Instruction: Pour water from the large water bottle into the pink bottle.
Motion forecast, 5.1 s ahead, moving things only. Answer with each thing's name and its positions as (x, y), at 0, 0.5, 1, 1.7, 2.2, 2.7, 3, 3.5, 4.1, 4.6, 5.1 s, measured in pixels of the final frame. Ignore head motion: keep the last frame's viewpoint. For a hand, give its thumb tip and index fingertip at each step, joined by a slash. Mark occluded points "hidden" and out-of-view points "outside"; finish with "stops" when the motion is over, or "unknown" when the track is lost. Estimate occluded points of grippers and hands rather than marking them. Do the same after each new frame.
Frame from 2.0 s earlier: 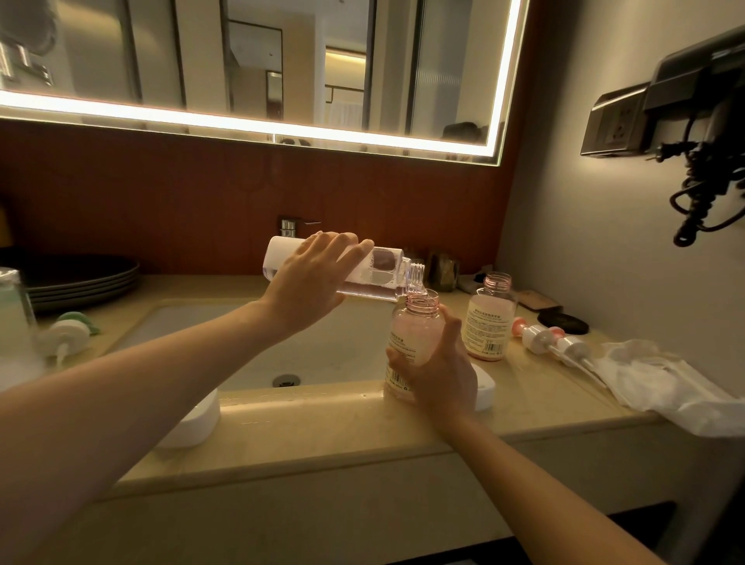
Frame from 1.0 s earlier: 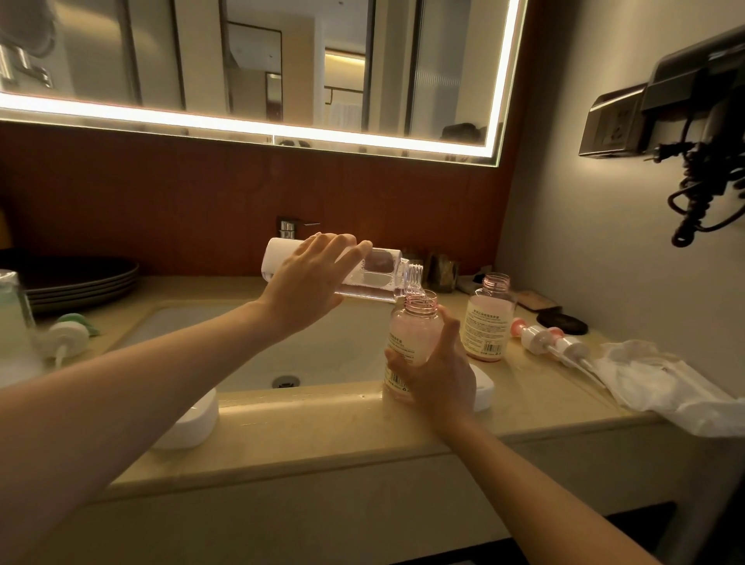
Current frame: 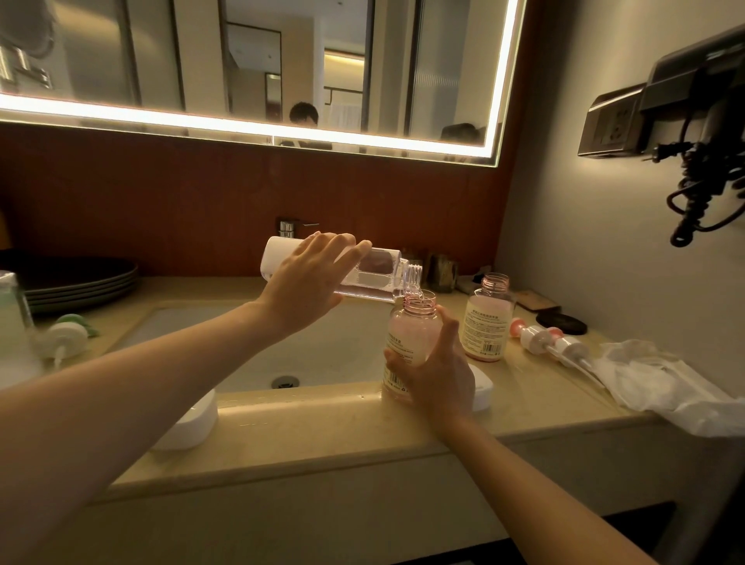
large clear water bottle: (342, 269) (343, 268) (342, 267) (342, 266) (343, 265) (342, 265) (343, 265) (338, 280) (354, 305) (414, 320) (410, 312)
pink bottle with label: (414, 347) (415, 347) (414, 347) (414, 347) (414, 347) (414, 348) (415, 348) (414, 347) (497, 305) (545, 352) (546, 347)
left hand: (337, 299)/(361, 245) (338, 300)/(361, 245) (338, 299)/(362, 245) (336, 297)/(362, 243) (336, 297)/(361, 244) (336, 295)/(362, 243) (335, 294)/(362, 244) (344, 310)/(356, 250) (372, 321)/(345, 270) (432, 337)/(404, 288) (428, 328)/(401, 283)
right hand: (385, 349)/(436, 306) (385, 350)/(436, 307) (385, 350)/(435, 306) (385, 349)/(436, 306) (385, 349)/(437, 306) (385, 349)/(437, 305) (386, 351)/(435, 306) (385, 349)/(435, 305) (463, 298)/(517, 262) (517, 348)/(571, 312) (461, 296)/(522, 270)

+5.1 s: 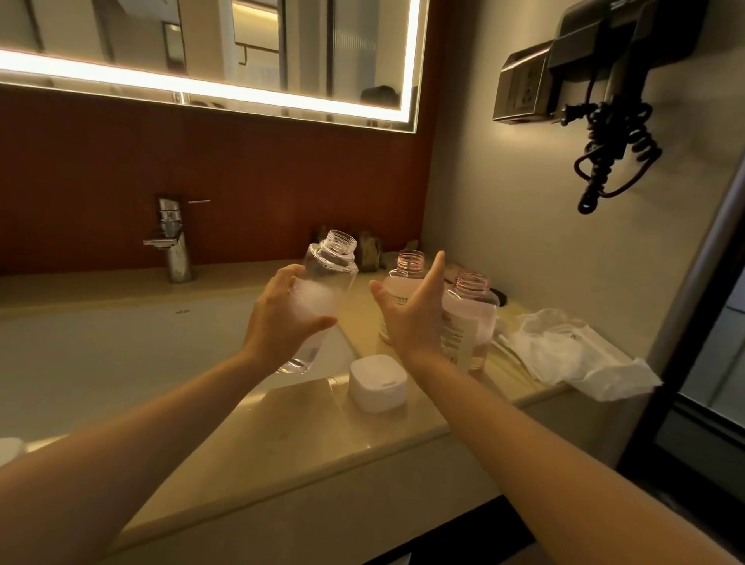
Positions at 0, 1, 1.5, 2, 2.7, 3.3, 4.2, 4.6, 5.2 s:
large clear water bottle: (317, 302) (267, 282) (239, 304) (228, 284) (224, 266) (225, 260) (222, 255) stops
pink bottle with label: (404, 294) (336, 289) (310, 348) stops
left hand: (338, 319)/(305, 268) (290, 306)/(258, 251) (262, 333)/(233, 265) (242, 321)/(233, 250) (234, 308)/(238, 234) (229, 296)/(238, 227) (225, 290)/(239, 224) stops
right hand: (372, 279)/(438, 246) (310, 274)/(360, 237) (276, 337)/(327, 294) (278, 338)/(332, 295) stops

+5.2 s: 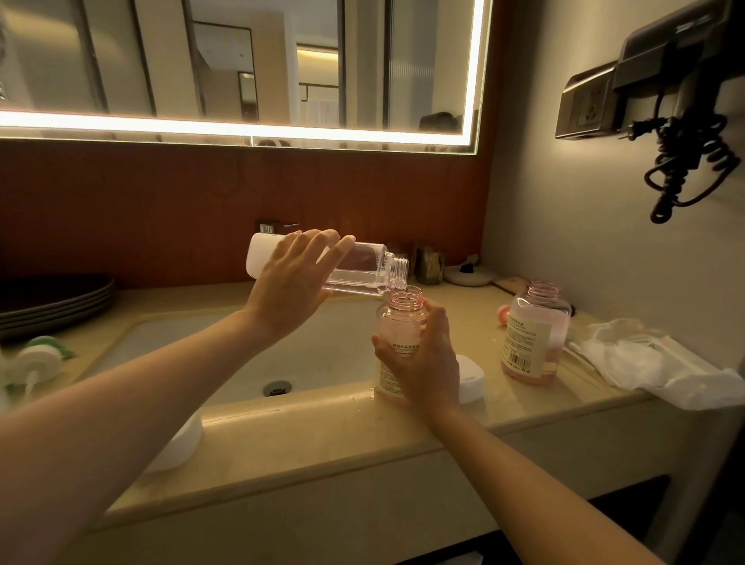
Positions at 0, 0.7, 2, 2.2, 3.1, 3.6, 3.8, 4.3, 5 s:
left hand: (326, 293)/(344, 239) (325, 292)/(344, 238) (325, 291)/(344, 238) (326, 291)/(345, 238) (323, 289)/(345, 238) (321, 284)/(346, 237) (321, 283)/(347, 235) (320, 281)/(348, 233) (317, 274)/(350, 234)

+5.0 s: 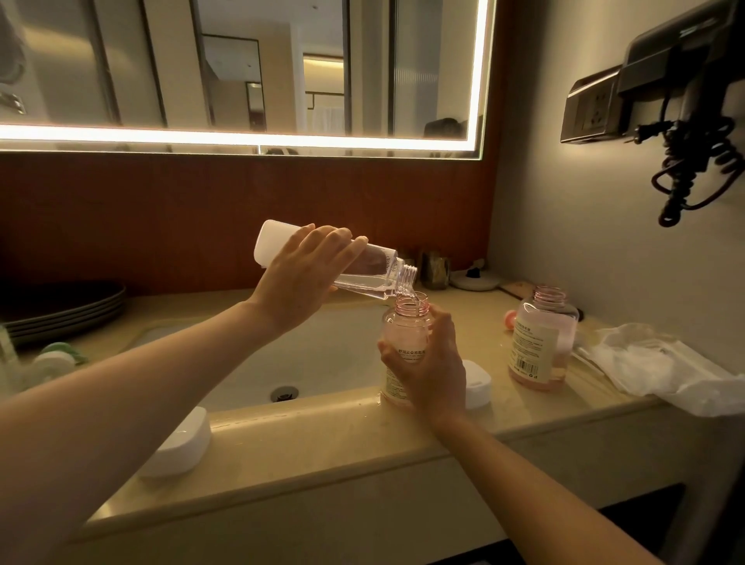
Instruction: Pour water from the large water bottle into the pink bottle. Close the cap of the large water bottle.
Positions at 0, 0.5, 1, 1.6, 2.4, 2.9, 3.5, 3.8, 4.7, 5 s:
large clear water bottle: (335, 260) (336, 256) (337, 252) (341, 244) (349, 232) (341, 248) (333, 319) (334, 338) (339, 341) (341, 339)
white square bottle cap: (475, 384) (475, 384) (475, 384) (475, 384) (475, 384) (475, 384) hidden hidden (455, 258) (344, 237)
left hand: (323, 280)/(355, 240) (328, 276)/(357, 238) (324, 271)/(359, 235) (328, 261)/(366, 230) (328, 256)/(377, 228) (329, 262)/(366, 231) (357, 339)/(329, 280) (362, 343)/(317, 295) (367, 352)/(321, 306) (371, 350)/(327, 306)
right hand: (377, 341)/(424, 307) (378, 341)/(423, 307) (379, 341)/(421, 308) (378, 341)/(421, 308) (379, 341)/(423, 308) (378, 342)/(424, 306) (387, 349)/(425, 294) (430, 333)/(444, 293) (437, 272)/(469, 226) (336, 242)/(358, 204)

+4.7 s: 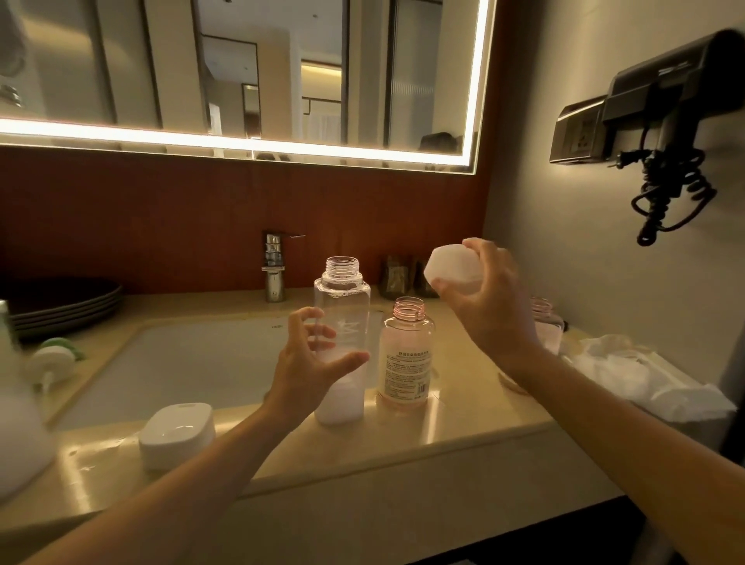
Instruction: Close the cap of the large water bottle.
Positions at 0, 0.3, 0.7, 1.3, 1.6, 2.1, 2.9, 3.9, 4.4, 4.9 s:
large clear water bottle: (341, 343) (343, 341) (342, 342) (343, 343) (342, 343) (343, 344) (343, 345) (343, 346) (342, 347) (341, 288)
white square bottle cap: (455, 268) (356, 246) (334, 262) (333, 261) (334, 261) (332, 263) (334, 264) (336, 268) (334, 268) (354, 216)
left hand: (368, 353)/(324, 309) (372, 352)/(330, 309) (371, 354)/(329, 314) (370, 353)/(328, 314) (371, 354)/(329, 313) (370, 354)/(328, 314) (370, 356)/(328, 314) (372, 358)/(330, 316) (375, 355)/(325, 311) (323, 289)/(290, 259)
right hand: (436, 280)/(467, 239) (345, 250)/(366, 214) (321, 261)/(331, 235) (310, 278)/(308, 235) (300, 275)/(315, 227) (299, 269)/(311, 229) (307, 267)/(329, 232) (303, 280)/(318, 243) (296, 250)/(342, 248) (325, 231)/(364, 197)

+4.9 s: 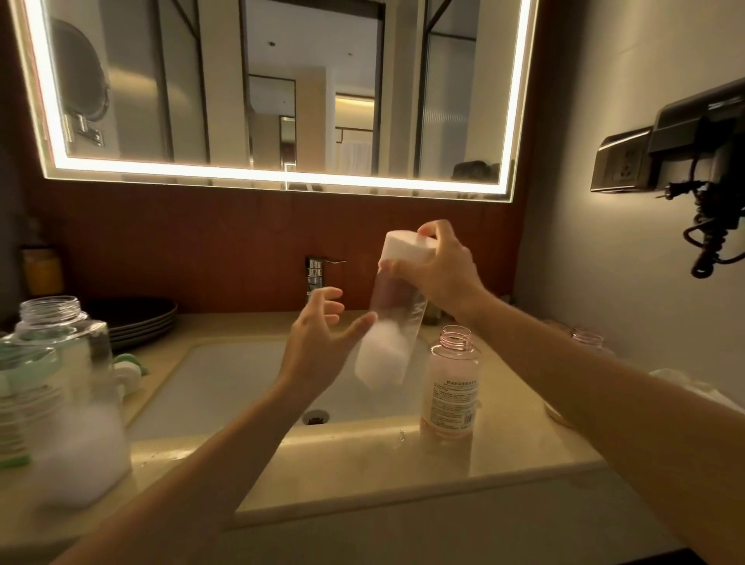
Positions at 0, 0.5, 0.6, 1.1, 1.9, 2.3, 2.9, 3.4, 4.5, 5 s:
large clear water bottle: (393, 317) (527, 303) (534, 323) (521, 358) (508, 366) (508, 366) hidden hidden hidden hidden
white square bottle cap: (410, 250) (546, 238) (548, 260) (528, 293) (524, 301) hidden hidden hidden hidden hidden
white square bottle cap: (238, 451) (238, 451) (238, 451) (238, 451) (238, 451) (229, 461) (97, 270) (34, 300) (34, 307) (31, 309)
left hand: (377, 317)/(344, 288) (433, 297)/(416, 281) (437, 302)/(421, 287) (435, 318)/(417, 305) (276, 344)/(264, 327) (99, 417)/(58, 385) (97, 413)/(13, 378) (103, 423)/(24, 380) (106, 427)/(25, 383) (105, 429)/(27, 383)
right hand: (379, 262)/(414, 231) (511, 238)/(555, 206) (517, 262)/(557, 229) (500, 297)/(530, 270) (287, 322)/(304, 303) (206, 463)/(213, 419) (70, 253)/(113, 235) outside/(37, 276) outside/(17, 269) outside/(25, 270)

